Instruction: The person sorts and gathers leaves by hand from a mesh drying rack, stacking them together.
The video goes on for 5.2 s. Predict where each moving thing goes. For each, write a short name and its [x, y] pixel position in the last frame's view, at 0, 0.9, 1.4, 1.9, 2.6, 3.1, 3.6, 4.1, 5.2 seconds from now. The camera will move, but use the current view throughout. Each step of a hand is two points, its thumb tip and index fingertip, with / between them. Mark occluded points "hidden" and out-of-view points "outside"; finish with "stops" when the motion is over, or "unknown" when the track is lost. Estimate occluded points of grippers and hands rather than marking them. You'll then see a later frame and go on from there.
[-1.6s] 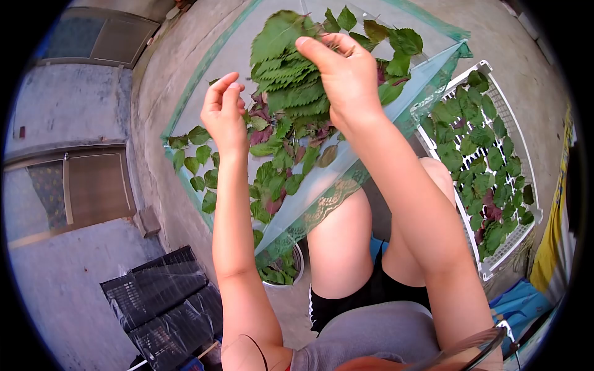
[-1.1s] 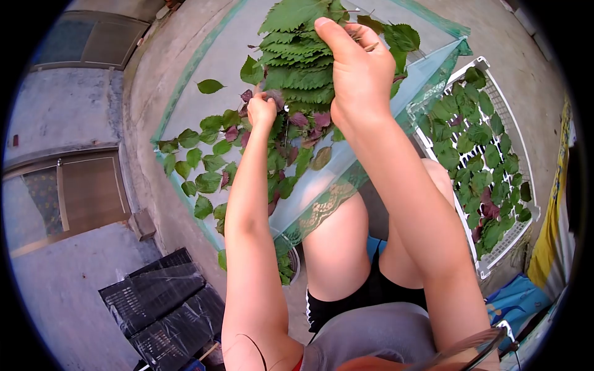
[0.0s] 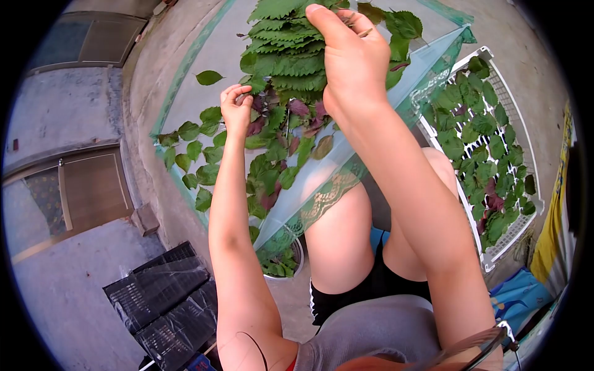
stack of green leaves: [288, 46] [288, 47] [286, 51] [285, 50] [284, 51] [281, 54] [284, 51] [283, 53] [250, 107]
small green leaf: hidden hidden [265, 111] [239, 91] [225, 92] stops
round green leaf: hidden hidden hidden hidden hidden hidden hidden [263, 105] [173, 93]
left hand: [249, 93]/[248, 86] [266, 108]/[261, 103] [271, 111]/[267, 108] [227, 94]/[227, 95] [212, 93]/[204, 91] [268, 114]/[261, 100] [264, 110]/[259, 104] [268, 111]/[262, 107] [165, 114]/[152, 96]
right hand: [317, 6]/[320, 11] [315, 7]/[320, 14] [313, 8]/[317, 13] [311, 9]/[316, 16] [308, 11]/[313, 19] [306, 12]/[311, 21] [312, 10]/[317, 18] [308, 12]/[314, 20] [242, 81]/[257, 78]

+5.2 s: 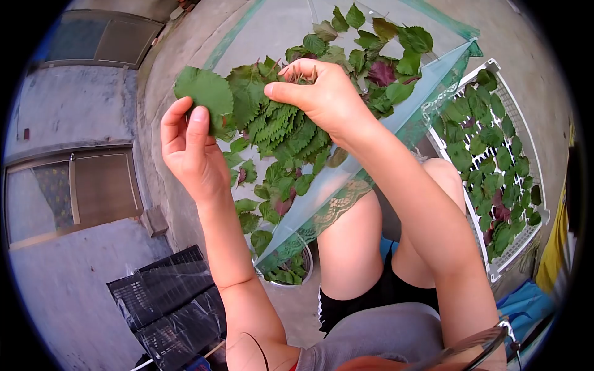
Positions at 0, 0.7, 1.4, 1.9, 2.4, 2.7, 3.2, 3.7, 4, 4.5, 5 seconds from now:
stack of green leaves: [277, 113] [283, 135] [277, 159] [280, 175] [268, 187] [261, 215] [273, 267] [249, 249] [228, 272] [207, 311] [187, 167]
green-edged mesh drying rack: [306, 102] [306, 102] [306, 102] [306, 102] [306, 102] [306, 102] [306, 102] [297, 121] [301, 122] [301, 120] [301, 114]
round green leaf: [204, 95] [237, 164] [241, 138] hidden hidden hidden hidden hidden hidden hidden hidden
left hand: [195, 114]/[183, 96] [232, 157]/[234, 147] [264, 143]/[230, 93] [269, 160]/[270, 138] [254, 189]/[245, 172] [262, 217]/[249, 193] [274, 272]/[256, 260] [250, 253]/[241, 244] [224, 277]/[220, 266] [203, 319]/[193, 301] [181, 175]/[176, 163]
right hand: [270, 89]/[283, 87] [272, 116]/[282, 106] [264, 147]/[270, 130] [260, 160]/[258, 140] [277, 185]/[279, 149] [280, 203]/[274, 181] [386, 189]/[363, 147] [366, 183]/[361, 174] [348, 206]/[342, 199] [326, 223]/[319, 222] [329, 227]/[324, 224]

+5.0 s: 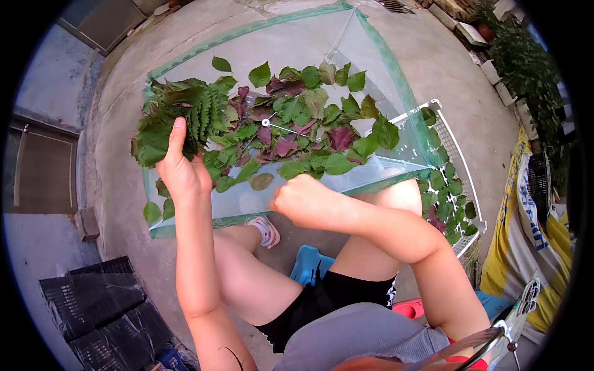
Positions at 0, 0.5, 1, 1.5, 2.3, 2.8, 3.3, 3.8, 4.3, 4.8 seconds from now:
stack of green leaves: [181, 119] [178, 129] [163, 133] [160, 135] [160, 132] [163, 132] [174, 134] [209, 143] [222, 144] [223, 145]
serrated green leaf: [291, 109] [291, 109] [291, 109] [284, 106] [285, 99] [274, 107] [253, 113] [241, 140] [249, 150] [246, 147]
purple-backed leaf: hidden hidden hidden hidden hidden hidden hidden [249, 127] [260, 155] [245, 156]
left hand: [175, 122]/[169, 115] [173, 128]/[167, 122] [161, 134]/[157, 129] [156, 136]/[153, 130] [155, 131]/[153, 126] [160, 131]/[156, 125] [171, 133]/[166, 127] [212, 143]/[206, 134] [228, 145]/[220, 134] [226, 155]/[226, 139]
right hand: [291, 209]/[286, 207] [285, 189]/[282, 176] [296, 101]/[289, 94] [293, 102]/[289, 100] [294, 98]/[296, 96] [278, 115]/[269, 115] [256, 107]/[252, 104] [251, 127]/[247, 122] [270, 140]/[257, 132] [263, 143]/[255, 137]

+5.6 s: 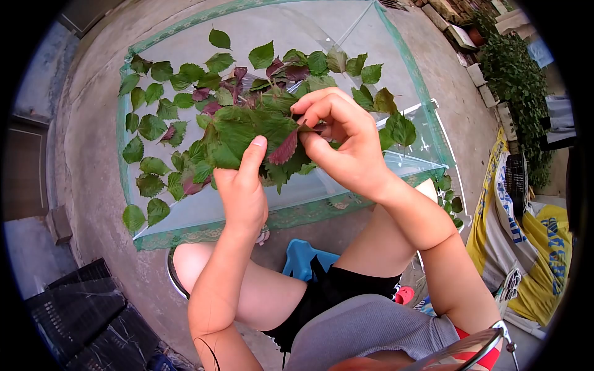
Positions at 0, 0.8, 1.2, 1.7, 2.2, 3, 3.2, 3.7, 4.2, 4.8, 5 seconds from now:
stack of green leaves: [252, 134] [251, 135] [248, 134] [261, 145] [264, 140] [243, 128] [243, 130] [260, 132] [276, 135] [264, 131] [267, 130]
purple-backed leaf: [286, 147] [311, 138] [286, 136] hidden hidden hidden hidden hidden hidden hidden hidden
broad green leaf: hidden [384, 139] [384, 139] [384, 139] [384, 139] [393, 131] [394, 131] [389, 129] [297, 126] stops
large dark green leaf: [401, 130] [401, 130] [401, 130] [401, 130] [401, 130] [401, 130] [401, 130] [401, 130] [401, 130] [396, 129] [388, 133]
left hand: [260, 140]/[250, 120] [250, 139]/[239, 121] [240, 135]/[239, 122] [240, 147]/[261, 131] [263, 142]/[259, 127] [246, 129]/[230, 113] [247, 131]/[230, 113] [272, 138]/[257, 118] [290, 139]/[278, 123] [277, 136]/[256, 116] [277, 136]/[258, 115]
right hand: [311, 135]/[314, 126] [295, 144]/[302, 131] [301, 143]/[311, 130] [284, 146]/[299, 137] [292, 137]/[304, 131] [406, 131]/[415, 119] [410, 137]/[414, 128] [396, 127]/[405, 128] [310, 138]/[323, 133] [400, 126]/[407, 120] [389, 136]/[391, 131]

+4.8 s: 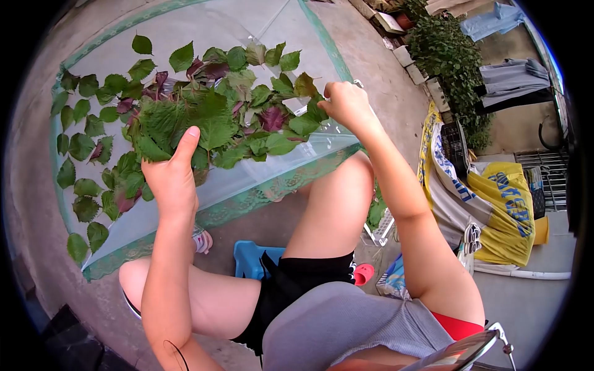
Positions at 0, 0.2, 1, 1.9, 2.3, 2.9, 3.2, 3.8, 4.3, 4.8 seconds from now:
stack of green leaves: [181, 125] [184, 124] [165, 120] [165, 120] [132, 112] [122, 112] [128, 110] [149, 115] [128, 113] [120, 113]
broad green leaf: [213, 121] [215, 120] [196, 112] hidden hidden hidden hidden hidden hidden hidden
large dark green leaf: [318, 109] [310, 114] [282, 141] [197, 111] [156, 96] [138, 94] [145, 94] hidden hidden hidden
bluish-green serrated leaf: [227, 95] [227, 95] [227, 95] [227, 95] [227, 95] [223, 92] [206, 62] [185, 93] [155, 92] [141, 91]
left hand: [193, 128]/[172, 111] [194, 128]/[174, 111] [177, 123]/[157, 109] [179, 112]/[165, 103] [146, 107]/[124, 99] [132, 102]/[112, 97] [139, 103]/[120, 99] [167, 110]/[152, 99] [143, 102]/[123, 97] [131, 101]/[111, 98]
right hand: [322, 105]/[329, 99] [312, 117]/[313, 111] [281, 139]/[271, 124] [205, 103]/[209, 97] [224, 73]/[226, 73] [227, 94]/[235, 86] [214, 69]/[214, 66] [197, 89]/[201, 84] [202, 54]/[203, 55] [248, 78]/[249, 72]

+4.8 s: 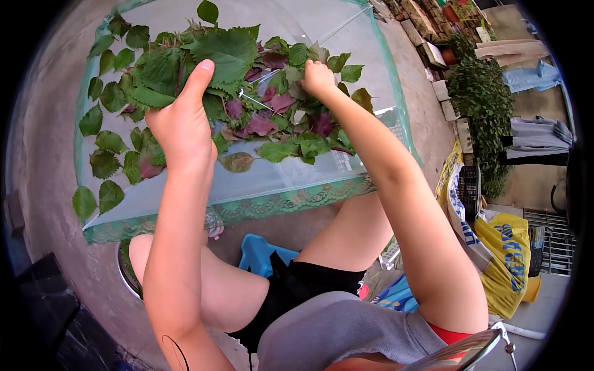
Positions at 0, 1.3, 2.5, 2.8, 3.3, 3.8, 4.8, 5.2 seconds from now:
stack of green leaves: [190, 70] [220, 81] [180, 73] [179, 69] [187, 72] [201, 78] [195, 74] [181, 71]
wrinkled green leaf: [299, 79] [253, 62] [220, 54] [216, 49] [226, 55] [238, 63] hidden hidden
oval green leaf: hidden hidden [280, 81] [280, 79] [290, 64] [296, 67] [238, 60] [228, 54]
left hand: [210, 61]/[183, 49] [234, 81]/[219, 69] [196, 61]/[175, 55] [193, 58]/[173, 53] [202, 62]/[181, 55] [216, 71]/[194, 62] [215, 67]/[194, 55] [205, 60]/[176, 53]
right hand: [306, 77]/[308, 71] [288, 86]/[281, 78] [285, 82]/[290, 77] [288, 75]/[292, 74] [300, 65]/[304, 61] [308, 63]/[299, 56] [284, 50]/[281, 39] [292, 91]/[295, 74]

